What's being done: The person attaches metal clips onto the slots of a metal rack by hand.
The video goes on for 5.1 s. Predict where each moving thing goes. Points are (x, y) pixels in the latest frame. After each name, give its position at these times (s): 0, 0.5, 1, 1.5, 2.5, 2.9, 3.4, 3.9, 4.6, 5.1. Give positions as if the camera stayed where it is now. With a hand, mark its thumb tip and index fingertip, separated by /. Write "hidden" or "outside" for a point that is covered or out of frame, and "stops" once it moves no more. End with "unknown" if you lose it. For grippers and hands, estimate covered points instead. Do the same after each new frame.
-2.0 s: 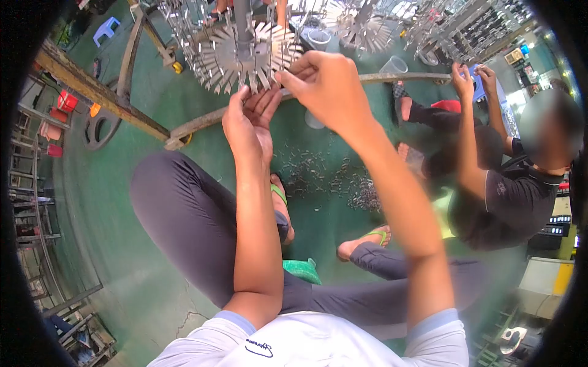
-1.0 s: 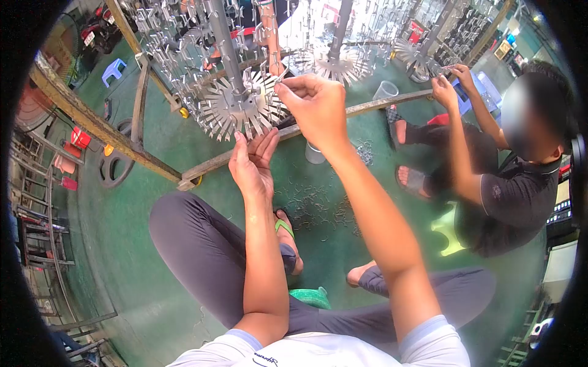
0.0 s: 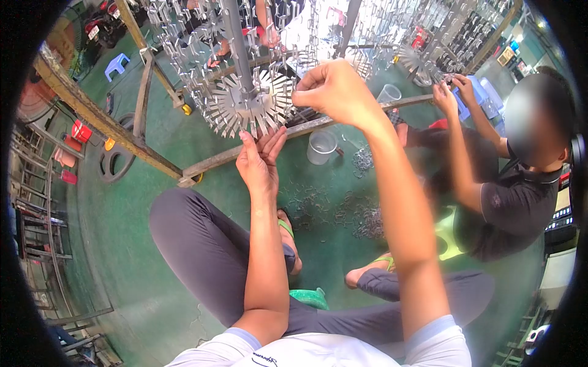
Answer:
metal rack with slotted disc: (250, 101) (244, 101) (263, 94) (251, 106) stops
strand of metal clips: (295, 90) (305, 105) (302, 117) (303, 118) (304, 121) (301, 127) (302, 128) (295, 131) (297, 125) (300, 132)
left hand: (239, 133)/(264, 132) (220, 135)/(246, 135) (223, 125)/(252, 134) (226, 136)/(262, 136) (303, 140)/(292, 130) (290, 134)/(282, 128) (288, 131)/(294, 127) (287, 136)/(290, 131) (295, 133)/(291, 128) (300, 139)/(300, 132)
right hand: (297, 99)/(303, 97) (308, 112)/(312, 110) (307, 126)/(309, 122) (309, 126)/(310, 122) (313, 130)/(313, 124) (314, 126)/(315, 121) (312, 127)/(314, 120) (307, 135)/(307, 129) (297, 142)/(305, 137) (300, 154)/(293, 142)

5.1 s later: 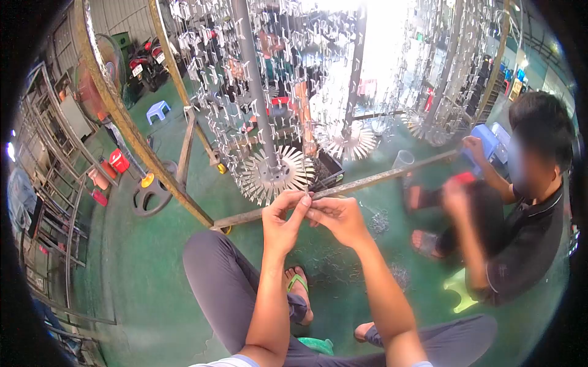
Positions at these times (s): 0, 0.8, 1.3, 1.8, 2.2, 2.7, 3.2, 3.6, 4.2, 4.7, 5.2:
right hand: (309, 213)/(305, 204) (312, 222)/(306, 220) (311, 216)/(309, 212) (311, 211)/(315, 208) (311, 212)/(314, 208) (321, 188)/(322, 180) (312, 189)/(310, 178) (306, 180)/(307, 174) (309, 204)/(309, 198) (306, 206)/(312, 206) (312, 198)/(314, 191)

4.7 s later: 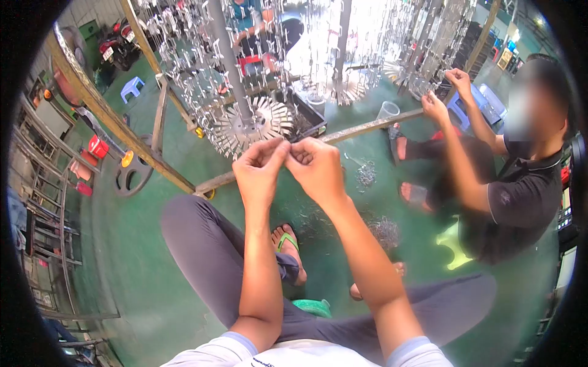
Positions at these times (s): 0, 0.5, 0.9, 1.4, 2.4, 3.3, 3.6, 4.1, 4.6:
strand of metal clips: (288, 143) (287, 141) (282, 136) (277, 133) (272, 138) (290, 135) (286, 134) stops
left hand: (281, 145)/(279, 141) (283, 144)/(279, 140) (284, 146)/(281, 141) (283, 144)/(280, 140) (273, 145)/(268, 136) (288, 145)/(283, 130) stops
right hand: (287, 154)/(293, 154) (292, 143)/(294, 136) (285, 131)/(285, 122) (276, 126)/(278, 121) (275, 139)/(281, 133) (299, 142)/(296, 137) (332, 186)/(335, 184) (345, 220)/(345, 220) (318, 172)/(318, 169)

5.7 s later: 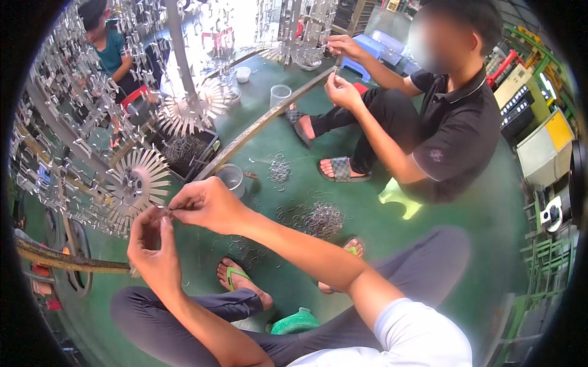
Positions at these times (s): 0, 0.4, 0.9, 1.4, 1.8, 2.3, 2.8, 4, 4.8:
metal rack with slotted disc: (133, 188) (133, 188) (133, 188) (120, 196) (127, 199) (129, 197) (129, 198) (129, 201) (134, 193)
strand of metal clips: (165, 210) (170, 217) (152, 213) (138, 212) (143, 213) (148, 214) hidden hidden hidden
small wire hook: (169, 212) (172, 218) (157, 220) (142, 217) (146, 219) (151, 220) hidden hidden hidden
left hand: (164, 215)/(157, 206) (175, 223)/(173, 225) (165, 224)/(163, 229) (131, 231)/(137, 222) (135, 227)/(145, 221) (137, 227)/(146, 222) (132, 226)/(145, 223) (136, 236)/(142, 231) (134, 235)/(141, 232)
right hand: (178, 216)/(173, 208) (177, 218)/(170, 208) (154, 218)/(156, 209) (142, 213)/(145, 204) (145, 214)/(148, 205) (151, 217)/(154, 208) (151, 216)/(158, 206) (143, 195)/(147, 178) (142, 189)/(149, 183)

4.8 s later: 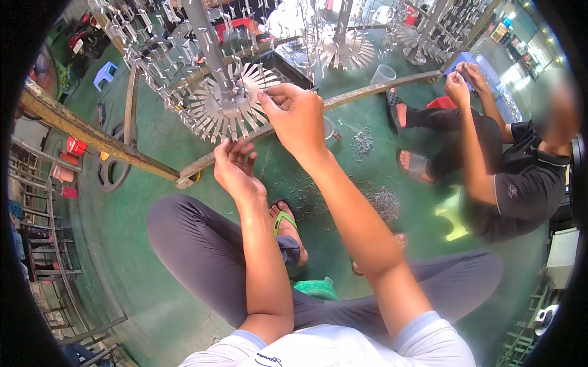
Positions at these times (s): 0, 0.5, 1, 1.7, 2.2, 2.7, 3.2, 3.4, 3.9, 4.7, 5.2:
metal rack with slotted disc: (231, 101) (231, 101) (231, 101) (231, 101) (231, 101) (231, 101) (231, 101) (231, 101) (231, 101) (231, 101) (217, 103)
strand of metal clips: (260, 92) (272, 118) (278, 118) (264, 117) (272, 113) (267, 113) (274, 125) (276, 127) (273, 132) (258, 115) (249, 112)
small wire hook: hidden hidden hidden hidden hidden hidden (290, 131) (285, 138) (274, 138) (262, 128) (250, 121)
left hand: (222, 140)/(230, 140) (272, 126)/(265, 129) (278, 123)/(269, 118) (268, 123)/(257, 120) (279, 117)/(269, 113) (273, 121)/(263, 115) (271, 130)/(266, 123) (274, 134)/(268, 126) (275, 145)/(266, 138) (264, 132)/(258, 136) (225, 135)/(233, 130)
right hand: (261, 96)/(268, 94) (276, 122)/(280, 119) (280, 128)/(281, 128) (329, 156)/(333, 152) (333, 195)/(333, 194) (322, 190)/(327, 187) (294, 139)/(295, 128) (291, 146)/(290, 136) (279, 135)/(279, 126) (263, 120)/(266, 114) (254, 115)/(259, 108)

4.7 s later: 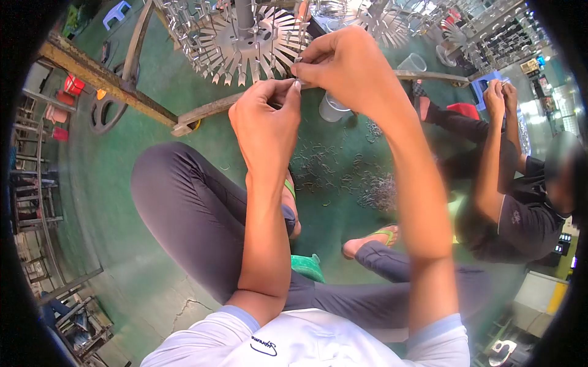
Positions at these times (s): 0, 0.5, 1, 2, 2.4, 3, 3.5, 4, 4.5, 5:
metal rack with slotted disc: (248, 40) (243, 41) (246, 46) (261, 44) (268, 38) (307, 26) stops
strand of metal clips: (297, 62) (285, 57) (290, 61) hidden hidden hidden hidden hidden hidden hidden
strand of metal clips: hidden hidden hidden hidden (327, 38) (358, 43) (358, 46) (354, 76) (354, 87) (331, 69)
small wire hook: (297, 79) (284, 68) (288, 72) hidden hidden hidden hidden hidden hidden hidden
left hand: (299, 85)/(288, 88) (247, 80)/(256, 76) (251, 78)/(262, 79) (260, 78)/(270, 79) (254, 77)/(264, 80) (212, 117)/(217, 118) (255, 101)/(257, 97) (351, 86)/(343, 74) (356, 94)/(349, 83) (340, 81)/(324, 70)
right hand: (304, 70)/(306, 64) (291, 62)/(297, 57) (295, 68)/(299, 60) (309, 70)/(314, 68) (331, 43)/(350, 44) (354, 53)/(369, 50) (359, 60)/(361, 50) (357, 90)/(361, 82) (355, 100)/(358, 97) (370, 127)/(373, 126)

